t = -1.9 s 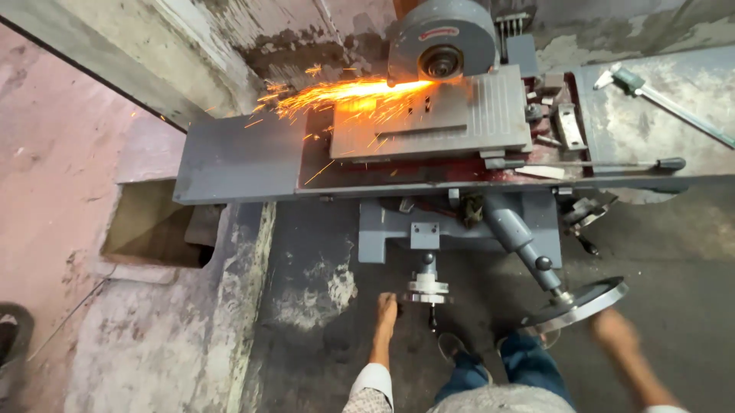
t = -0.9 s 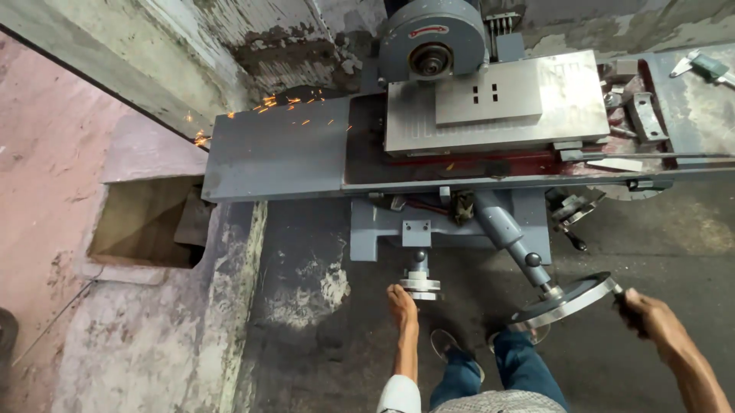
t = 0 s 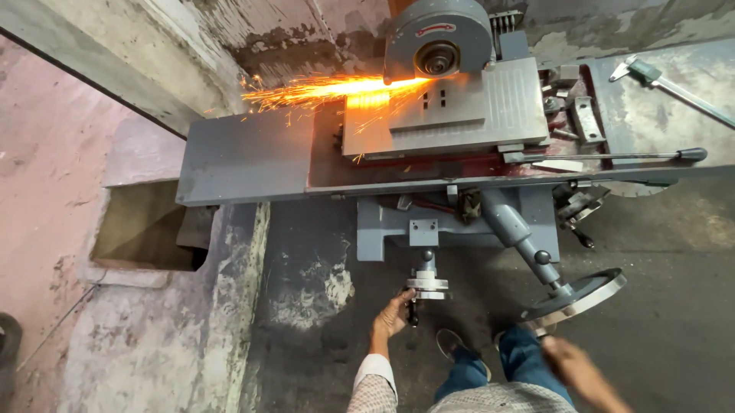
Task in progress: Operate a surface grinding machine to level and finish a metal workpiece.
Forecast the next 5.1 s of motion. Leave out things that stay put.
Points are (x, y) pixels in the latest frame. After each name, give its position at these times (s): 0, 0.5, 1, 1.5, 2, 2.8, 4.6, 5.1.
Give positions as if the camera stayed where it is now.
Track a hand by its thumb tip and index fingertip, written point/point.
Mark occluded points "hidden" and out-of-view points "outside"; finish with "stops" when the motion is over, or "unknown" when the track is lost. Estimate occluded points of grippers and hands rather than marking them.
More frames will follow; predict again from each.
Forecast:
left hand: (412, 291)/(417, 290) (420, 295)/(413, 285) (402, 320)/(388, 313) (420, 296)/(405, 287) (420, 291)/(411, 281) (385, 294)/(385, 284) unknown
right hand: (548, 341)/(545, 354) (589, 333)/(592, 351) (625, 308)/(624, 315) (592, 337)/(585, 343) (554, 333)/(547, 347) (602, 306)/(602, 300) (571, 344)/(567, 359) (549, 343)/(546, 356)

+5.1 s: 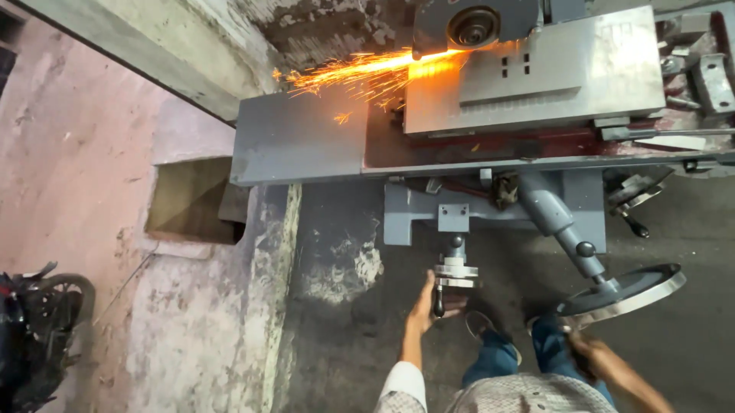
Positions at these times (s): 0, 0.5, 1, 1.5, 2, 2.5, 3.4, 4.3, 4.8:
left hand: (435, 279)/(445, 284) (475, 282)/(473, 284) (452, 295)/(459, 293) (453, 293)/(462, 286) (469, 295)/(463, 289) (490, 290)/(485, 295) (493, 283)/(485, 285) (484, 288)/(477, 281) (481, 287)/(470, 276)
right hand: (587, 335)/(582, 348) (622, 330)/(612, 346) (650, 321)/(641, 336) (680, 297)/(675, 313) (606, 324)/(603, 344) (572, 344)/(561, 346) (701, 295)/(687, 309) (581, 331)/(579, 337) (585, 327)/(578, 341)

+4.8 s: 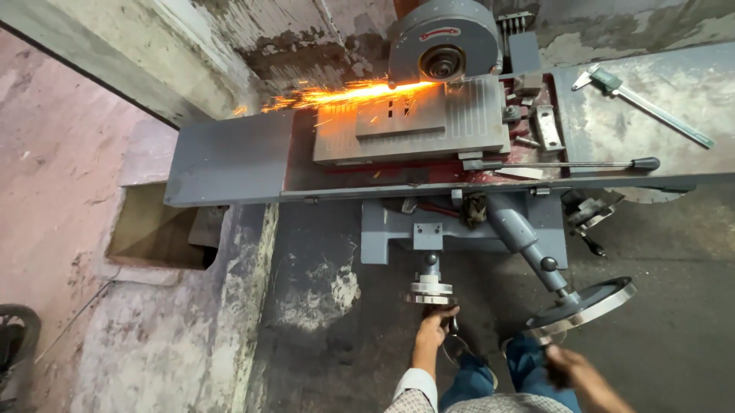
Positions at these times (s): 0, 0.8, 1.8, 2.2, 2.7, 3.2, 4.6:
large metal handwheel: (580, 307) (583, 308) (591, 319) (590, 321) (592, 307) (588, 312) (582, 301)
left hand: (459, 308)/(449, 297) (408, 284)/(418, 296) (420, 326)/(411, 318) (409, 291)/(418, 301) (423, 307)/(417, 288) (410, 288)/(421, 301) (443, 292)/(413, 279)
right hand: (557, 345)/(551, 360) (557, 347)/(555, 352) (609, 341)/(599, 353) (636, 330)/(640, 334) (642, 320)/(635, 317) (569, 351)/(565, 357) (638, 305)/(625, 322)

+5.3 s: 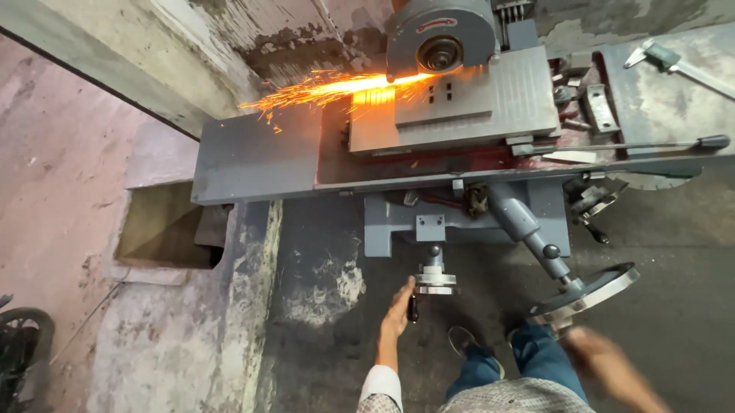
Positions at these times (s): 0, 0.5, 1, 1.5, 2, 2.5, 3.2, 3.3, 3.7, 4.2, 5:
left hand: (414, 279)/(418, 285) (430, 287)/(417, 279) (396, 280)/(396, 283) (404, 278)/(433, 296) (438, 287)/(437, 294) (416, 313)/(401, 309) (435, 286)/(449, 291) (435, 285)/(448, 289) (461, 319)/(450, 310) (508, 386)/(475, 352) (457, 293)/(454, 298)
right hand: (580, 327)/(573, 334) (585, 326)/(580, 342) (635, 294)/(632, 295) (629, 302)/(634, 304) (632, 302)/(620, 321) (550, 343)/(548, 351) (626, 303)/(632, 305) (640, 303)/(642, 315) (570, 345)/(571, 356) (549, 331)/(550, 339) (626, 298)/(615, 319)

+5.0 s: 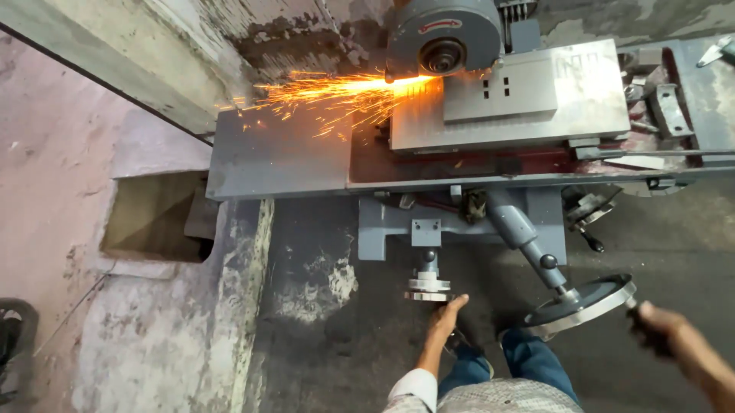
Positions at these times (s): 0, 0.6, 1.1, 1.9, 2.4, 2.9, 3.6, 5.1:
large metal handwheel: (579, 305) (595, 316) (598, 316) (591, 311) (587, 313) (580, 311) (596, 314) (596, 309)
left hand: (464, 297)/(460, 301) (477, 296)/(477, 314) (479, 296)/(479, 320) (437, 315)/(434, 308) (408, 281)/(417, 297) (411, 279)/(419, 286) (411, 281)/(420, 295) (411, 280)/(415, 292)
right hand: (638, 311)/(625, 330) (616, 328)/(616, 321) (607, 333)/(608, 330) (651, 311)/(652, 318) (633, 317)/(628, 326) (630, 321)/(614, 333) (654, 314)/(653, 316) (569, 345)/(569, 356)

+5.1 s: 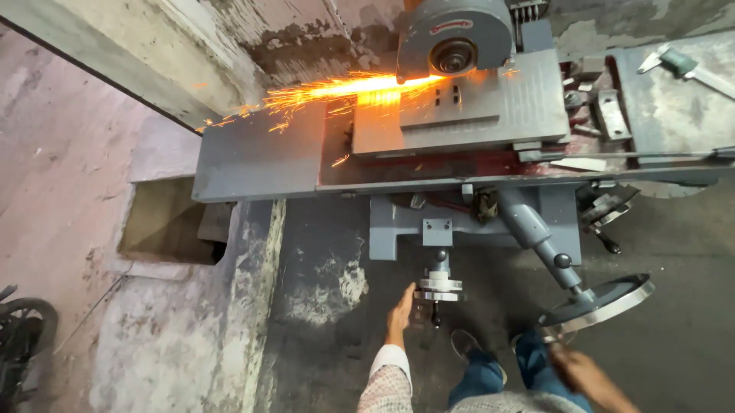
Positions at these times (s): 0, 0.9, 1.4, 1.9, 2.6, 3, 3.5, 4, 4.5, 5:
large metal handwheel: (596, 305) (592, 300) (589, 303) (590, 300) (584, 299) (592, 287) (597, 293) (597, 300) stops
left hand: (412, 281)/(417, 294) (410, 275)/(423, 288) (410, 283)/(402, 276) (427, 288)/(413, 284) (406, 280)/(400, 286) (401, 274)/(407, 281) (420, 277)/(432, 294) (418, 279)/(428, 288) (417, 280)/(451, 288) (422, 288)/(446, 292)
right hand: (570, 342)/(572, 352) (652, 302)/(644, 324) (646, 300)/(645, 307) (634, 302)/(636, 308) (635, 300)/(635, 311) (594, 319)/(588, 333) (581, 328)/(575, 352) (596, 334)/(586, 341) (635, 327)/(622, 333) (642, 314)/(639, 327)

